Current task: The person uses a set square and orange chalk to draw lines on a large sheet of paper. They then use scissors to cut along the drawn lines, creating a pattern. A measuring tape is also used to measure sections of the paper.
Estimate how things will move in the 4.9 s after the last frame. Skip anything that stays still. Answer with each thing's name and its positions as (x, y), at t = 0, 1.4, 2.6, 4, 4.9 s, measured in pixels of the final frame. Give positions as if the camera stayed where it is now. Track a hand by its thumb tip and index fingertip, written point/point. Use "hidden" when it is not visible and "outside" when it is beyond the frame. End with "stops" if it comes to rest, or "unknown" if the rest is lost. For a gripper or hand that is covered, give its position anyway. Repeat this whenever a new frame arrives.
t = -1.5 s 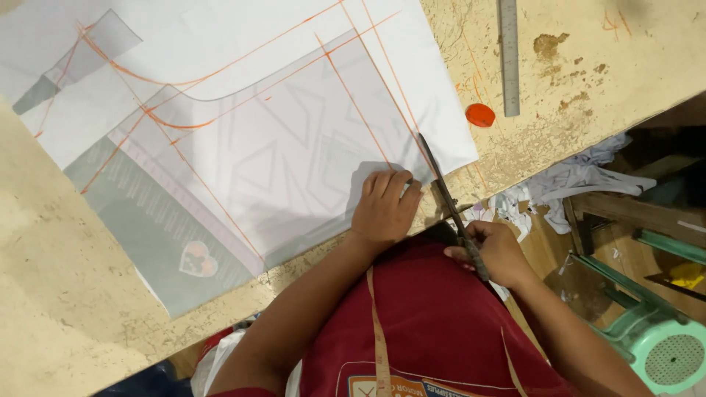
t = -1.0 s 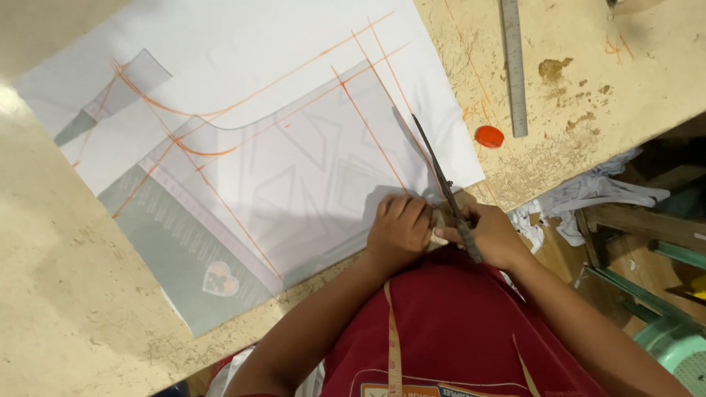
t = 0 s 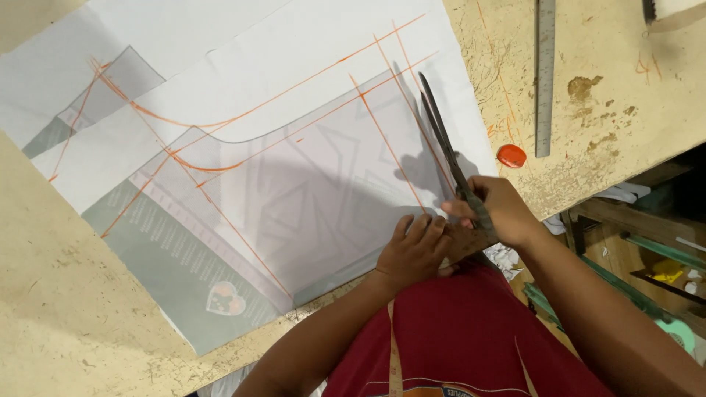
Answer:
large black scissors: (455, 165) (503, 27) (462, 9) (333, 73) (285, 113)
printed pattern sheet with orange lines: (287, 193) (285, 198) (310, 196) (313, 201) (294, 212)
left hand: (459, 257)/(443, 238) (442, 249)/(453, 229) (471, 252)/(464, 225) (466, 257)/(461, 230) (462, 266)/(459, 237)
right hand: (442, 209)/(458, 208) (539, 61)/(552, 44) (510, 27)/outside (380, 92)/(385, 58) (335, 138)/(349, 100)

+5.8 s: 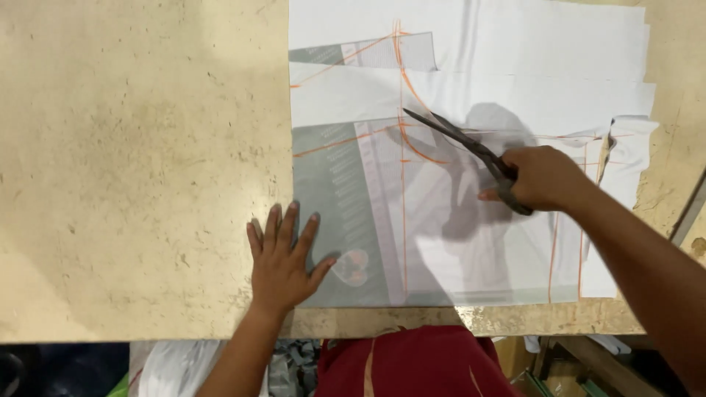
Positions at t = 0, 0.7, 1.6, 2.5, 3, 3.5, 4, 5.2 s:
large black scissors: (474, 147) (434, 143) (404, 94) (450, 19) (452, 28) (409, 40) (387, 51) (601, 388)
large white offcut: (529, 66) (529, 66) (529, 66) (529, 66) (529, 66) (529, 66) (529, 66) (547, 65)
left hand: (337, 257)/(315, 214) (330, 255)/(311, 211) (326, 254)/(307, 212) (330, 252)/(309, 207) (334, 244)/(313, 205) (335, 245)/(312, 205) (335, 243)/(313, 204) (524, 43)/outside
right hand: (480, 197)/(514, 185) (421, 191)/(457, 193) (381, 140)/(404, 149) (505, 29)/(495, 14) (504, 42)/(496, 19) (458, 46)/(466, 23) (431, 66)/(434, 30) outside

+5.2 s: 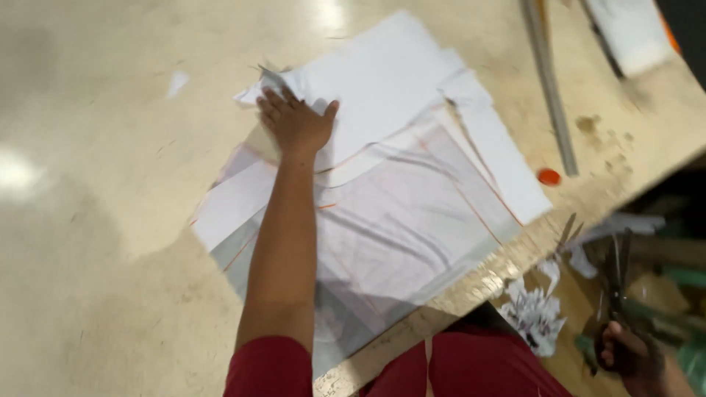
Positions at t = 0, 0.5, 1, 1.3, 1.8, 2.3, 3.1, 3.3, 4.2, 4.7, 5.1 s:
large black scissors: (616, 298) (614, 338) (665, 298) (658, 296) (627, 238) (571, 269) (582, 262) (583, 257) (565, 254) (545, 255) (537, 246)
printed pattern sheet with orange lines: (353, 232) (353, 232) (353, 232) (353, 232) (354, 239) (353, 229) (363, 222) (368, 221) (377, 217) (374, 215) (367, 216)
large white offcut: (381, 88) (428, 93) outside outside hidden hidden hidden hidden hidden hidden hidden
left hand: (335, 101)/(280, 88) (452, 96)/(449, 76) outside (551, 193)/(535, 173) (445, 179)/(409, 155) (456, 160)/(430, 135) (523, 244)/(514, 233) (520, 234)/(517, 235) stops
right hand: (613, 325)/(613, 333) (607, 364)/(606, 381) (653, 307)/(663, 320) (659, 323)/(661, 326) (654, 276)/(646, 269) (578, 303)/(583, 303) (588, 302)/(611, 303) (597, 301)/(629, 297) (582, 296)/(611, 288) (559, 293)/(578, 290) (549, 286)/(562, 280)

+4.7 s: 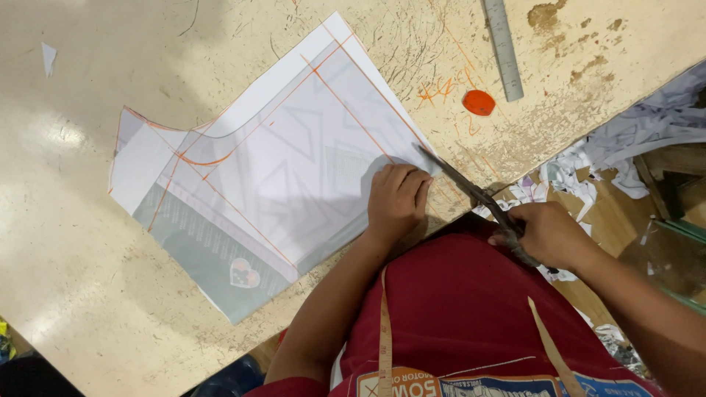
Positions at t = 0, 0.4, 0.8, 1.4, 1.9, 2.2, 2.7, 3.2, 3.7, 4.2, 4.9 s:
large black scissors: (482, 197) (464, 189) (450, 179) (430, 147) (395, 121) (392, 121) (409, 91) (415, 3) (400, 6) (400, 11) (355, 42)
printed pattern sheet with orange lines: (272, 169) (262, 169) (248, 175) (224, 184) (228, 183) (228, 184) (227, 191) (233, 185) (242, 173) (244, 171) (242, 177)
left hand: (429, 178)/(425, 180) (428, 178)/(425, 178) (427, 182)/(426, 177) (429, 212)/(421, 182) (433, 213)/(424, 186) (434, 214)/(426, 183) (437, 218)/(423, 180) (442, 167)/(425, 191) (440, 156)/(424, 172) (438, 156)/(422, 172) (440, 157)/(412, 146)
right hand: (489, 242)/(517, 237) (467, 237)/(493, 227) (448, 225)/(472, 221) (438, 198)/(451, 189) (399, 170)/(419, 166) (390, 172)/(420, 167) (420, 132)/(439, 136) (466, 9)/outside (454, 4)/outside (452, 6)/outside (403, 43)/outside

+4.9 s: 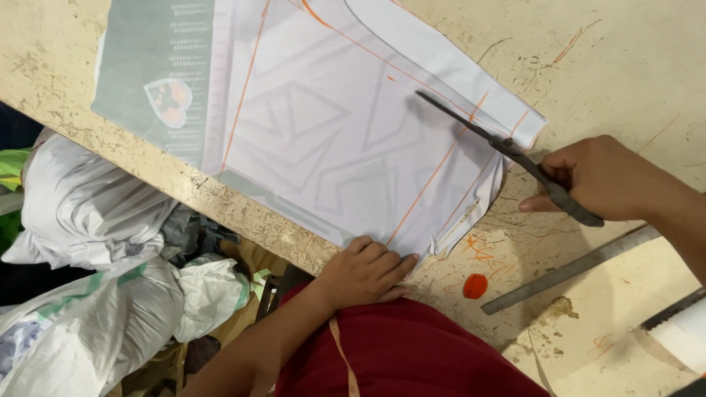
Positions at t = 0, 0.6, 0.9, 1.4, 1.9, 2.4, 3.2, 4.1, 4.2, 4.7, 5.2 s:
large black scissors: (510, 151) (466, 121) (425, 94) (365, 69) (348, 88) (300, 49) (296, 42) outside outside outside outside
printed pattern sheet with orange lines: (303, 99) (298, 102) (299, 103) (285, 102) (275, 88) (270, 76) (261, 71) (259, 56) (257, 54) (230, 46) (230, 61)
left hand: (413, 290)/(414, 257) (413, 293)/(412, 257) (409, 295)/(411, 257) (358, 292)/(360, 283) (112, 88)/(71, 20) (104, 85)/(78, 16) (104, 85)/(92, 14) (108, 73)/(88, 4) (107, 73)/(89, 4) (101, 72)/(85, 7) (101, 75)/(85, 8)
right hand: (519, 212)/(569, 202) (477, 187)/(526, 172) (439, 159)/(481, 150) (371, 138)/(413, 135) (338, 149)/(366, 167) (276, 99)/(305, 126) (268, 103)/(293, 123) (388, 20)/outside (375, 14)/outside outside outside

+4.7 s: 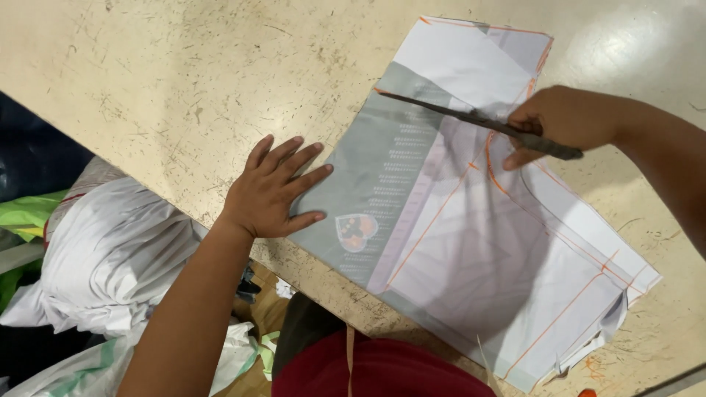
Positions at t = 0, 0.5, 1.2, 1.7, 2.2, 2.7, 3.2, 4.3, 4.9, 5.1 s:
large black scissors: (482, 121) (618, 45) (658, 53) stops
printed pattern sheet with orange lines: (469, 221) (468, 230) (473, 229) (444, 220) (455, 190) (479, 208) (476, 213) (513, 239) (521, 247) (521, 247)
narrow white offcut strip: (568, 210) (568, 210) (550, 166) outside hidden hidden hidden hidden hidden hidden
orange chalk: (587, 394) (587, 394) (587, 394) (587, 394) (587, 394) (587, 394) (577, 387) hidden hidden outside
yellow-brown wooden ruler: hidden hidden hidden outside outside outside outside outside (561, 387) (493, 322)
left hand: (325, 215)/(332, 167) (324, 217)/(332, 169) (324, 220)/(333, 171) (342, 210)/(341, 165) (475, 156)/(490, 93) (473, 227)/(500, 188) (571, 332)/(614, 304) (562, 381)/(608, 346) outside/(568, 387) (501, 333)/(494, 310)
right hand: (507, 171)/(536, 152) (579, 95)/(611, 82) (545, 126)/(552, 123) outside unknown

